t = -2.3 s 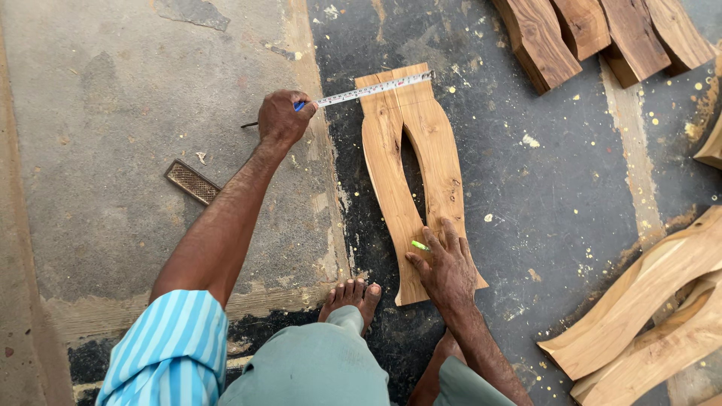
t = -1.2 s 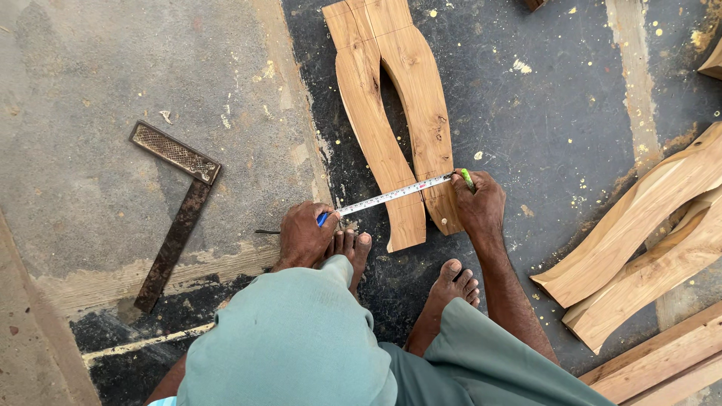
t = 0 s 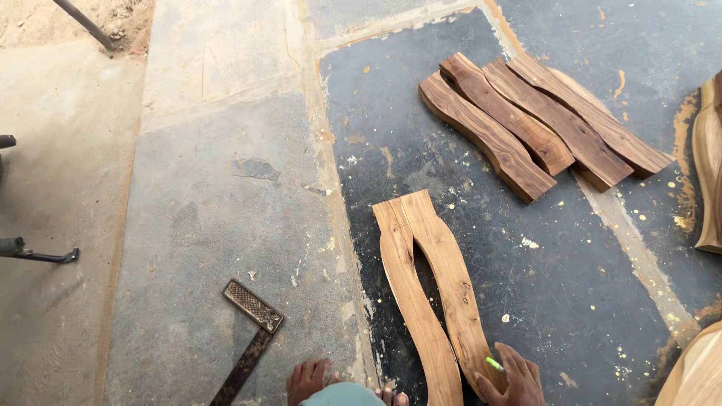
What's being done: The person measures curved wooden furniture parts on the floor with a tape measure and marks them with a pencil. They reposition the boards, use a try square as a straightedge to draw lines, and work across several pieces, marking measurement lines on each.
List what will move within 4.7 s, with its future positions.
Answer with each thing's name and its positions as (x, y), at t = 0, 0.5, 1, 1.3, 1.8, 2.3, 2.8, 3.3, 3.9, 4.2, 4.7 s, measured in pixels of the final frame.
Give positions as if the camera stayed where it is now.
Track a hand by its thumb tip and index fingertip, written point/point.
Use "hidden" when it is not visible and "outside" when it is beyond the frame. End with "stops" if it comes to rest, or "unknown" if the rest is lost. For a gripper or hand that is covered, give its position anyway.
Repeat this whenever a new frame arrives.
green pencil: (494, 364) (469, 303) (481, 308) (481, 308) (499, 323) outside outside outside outside stops
left hand: (339, 375)/(327, 350) (413, 291)/(390, 267) (414, 299)/(387, 268) (413, 301)/(382, 270) (397, 287)/(382, 268) outside outside (369, 238)/(440, 223) (368, 243)/(442, 222) (368, 242)/(443, 223) (373, 237)/(427, 225)
right hand: (478, 370)/(501, 339) (446, 326)/(481, 294) (458, 331)/(481, 297) (460, 332)/(484, 299) (484, 334)/(495, 318) outside outside outside outside outside outside

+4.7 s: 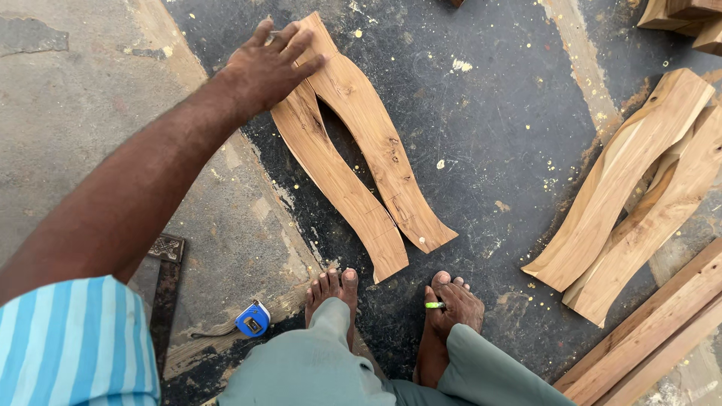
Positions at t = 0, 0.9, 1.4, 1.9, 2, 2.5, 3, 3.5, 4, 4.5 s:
green pencil: (434, 304) (420, 174) (516, 92) (580, 228) (573, 225) (521, 261) (527, 225) (644, 281) (469, 197) (494, 199)
curved light wooden leg: (328, 169) (357, 143) (452, 86) (459, 93) stops
curved light wooden leg with knots: (378, 140) (407, 107) (490, 40) (497, 49) stops
curved light wooden leg with pale edge: (618, 178) (618, 178) (618, 178) (601, 182) (596, 183) (478, 173) (394, 214) (401, 221) (401, 221) (395, 221)
curved light wooden leg with dark knot: (652, 220) (652, 220) (652, 220) (652, 220) (652, 220) (652, 220) (652, 220) (657, 222) (419, 162) (414, 168)
left hand: (256, 89)/(324, 56) (341, 151)/(302, 117) (417, 119)/(374, 82) (377, 133)/(379, 115) (395, 146)/(396, 128) (350, 145)/(318, 108) (311, 190)/(313, 128) (292, 185)/(314, 132) (311, 149)/(290, 118) (298, 144)/(290, 139)
right hand: (428, 291)/(437, 296) (401, 228)/(426, 164) (503, 155)/(514, 81) (547, 227)/(607, 233) (546, 224)/(586, 234) (501, 262)/(537, 230) (508, 222)/(535, 203) (601, 271)/(636, 270) (454, 213)/(472, 165) (483, 202)/(504, 170)

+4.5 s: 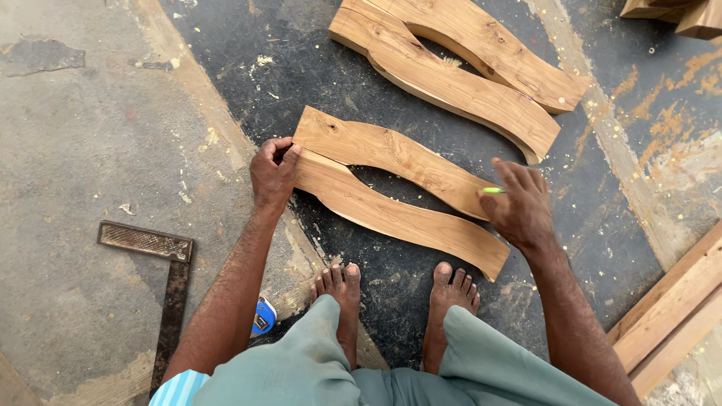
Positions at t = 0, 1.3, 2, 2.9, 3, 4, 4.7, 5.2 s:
green pencil: (492, 191) (505, 267) (512, 250) (507, 260) (527, 258) (533, 236) (416, 175) (357, 136)
curved light wooden leg with dark knot: (408, 159) (421, 167) (421, 167) (421, 167) (421, 167) (422, 166) (415, 156) (413, 156)
left hand: (298, 146)/(290, 142) (286, 158)/(286, 150) (270, 152)/(286, 138) (288, 156)/(285, 147) (288, 157)/(286, 147) (292, 150)/(292, 144) (296, 148)/(294, 138) (300, 149)/(298, 141)
right hand: (481, 194)/(500, 162) (477, 277)/(505, 252) (474, 270)/(523, 228) (472, 279)/(516, 240) (495, 268)/(527, 239) (513, 246)/(515, 227) (407, 212)/(428, 158) (375, 169)/(352, 117)

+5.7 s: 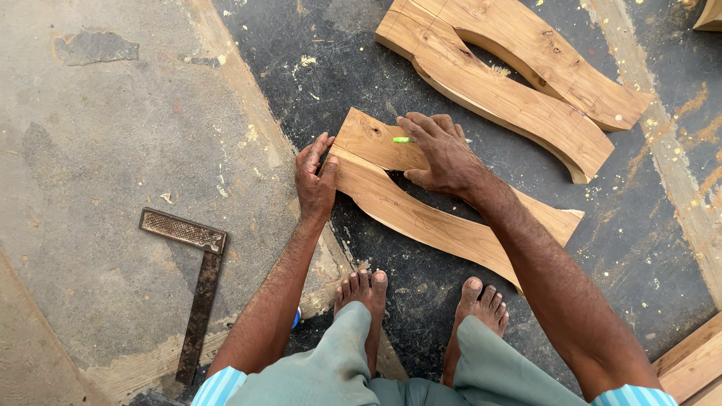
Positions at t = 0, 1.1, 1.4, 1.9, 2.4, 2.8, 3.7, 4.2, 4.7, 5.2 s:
blue tape measure: (297, 318) (289, 318) (293, 295) (494, 197) (556, 138) (555, 140) (493, 242) (502, 249) (480, 239) (488, 236)
green pencil: (403, 140) (498, 228) (439, 253) (500, 197) (569, 146) (578, 138) (516, 243) (519, 242) (495, 226) (532, 202)
left hand: (335, 156)/(325, 134) (280, 310)/(264, 300) (287, 298)/(290, 276) (355, 125)/(354, 132) (376, 41)/(371, 45) (382, 39)/(377, 42) (328, 162)/(328, 160) (428, 238)/(432, 248) (460, 228)/(470, 241) (463, 228)/(470, 240)
right hand: (408, 180)/(402, 120) (470, 228)/(470, 213) (415, 259)/(412, 245) (474, 204)/(480, 199) (547, 152)/(565, 151) (548, 148)/(566, 158) (488, 245)/(509, 244) (490, 244)/(507, 250) (469, 228)/(491, 234) (506, 186)/(506, 219)

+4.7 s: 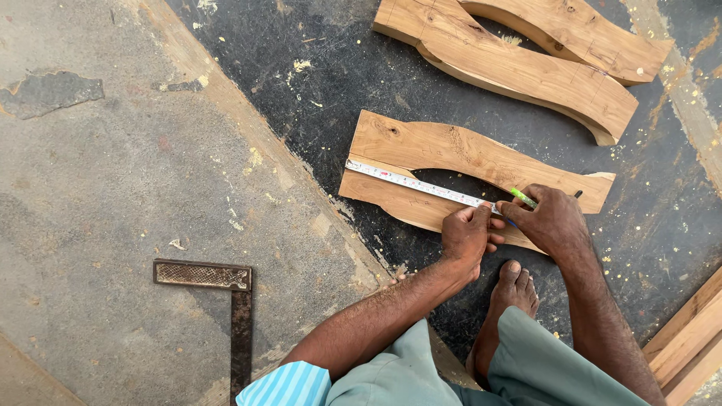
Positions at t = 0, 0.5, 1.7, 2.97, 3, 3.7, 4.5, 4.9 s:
blue tape measure: (510, 214) (517, 209) (525, 201) (494, 203) (500, 206) (338, 167) (339, 137) (341, 139)
green pencil: (523, 198) (567, 172) (445, 174) (497, 161) (506, 161) (545, 169) (459, 165) (462, 163)
left hand: (487, 206)/(498, 217) (490, 206)/(499, 216) (494, 212)/(491, 216) (493, 205)/(500, 220) (493, 204)/(500, 220) (344, 162)/(342, 161) (346, 144)/(348, 142) (349, 147)/(348, 145)
right hand: (499, 206)/(520, 207) (539, 160)/(538, 192) (414, 178)/(411, 168) (467, 156)/(461, 149) (475, 156)/(469, 148) (506, 162)/(508, 162) (451, 175)/(457, 166) (451, 173)/(458, 166)

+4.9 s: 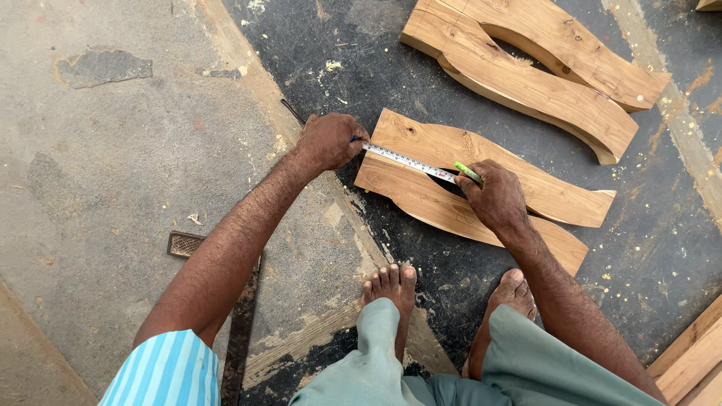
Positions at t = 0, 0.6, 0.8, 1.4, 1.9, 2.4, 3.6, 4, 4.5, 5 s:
blue tape measure: (357, 141) (360, 145) (361, 144) (362, 145) (364, 145) (363, 145) (329, 270) (315, 322) stops
green pencil: (468, 173) (431, 190) (417, 187) (409, 185) (411, 185) (412, 184) (479, 227) (511, 239) (543, 235) (470, 267)
metal try square: (243, 299) (243, 299) (243, 299) (243, 299) (243, 299) (243, 299) (243, 299) (209, 310) (202, 204) (427, 180)
left hand: (365, 148)/(363, 147) (365, 146)/(364, 146) (366, 146)/(364, 147) (366, 146)/(365, 146) (367, 143)/(366, 146) (366, 143)/(366, 147) (215, 257)/(225, 227) (199, 251)/(213, 225) (250, 211)/(235, 193) (431, 237)/(432, 235)
right hand: (458, 180)/(465, 175) (408, 180)/(404, 179) (396, 175)/(391, 162) (388, 173)/(388, 162) (387, 171)/(388, 161) (390, 170)/(390, 161) (460, 211)/(454, 200) (489, 221)/(481, 210) (488, 233)/(502, 196) (447, 275)/(445, 235)

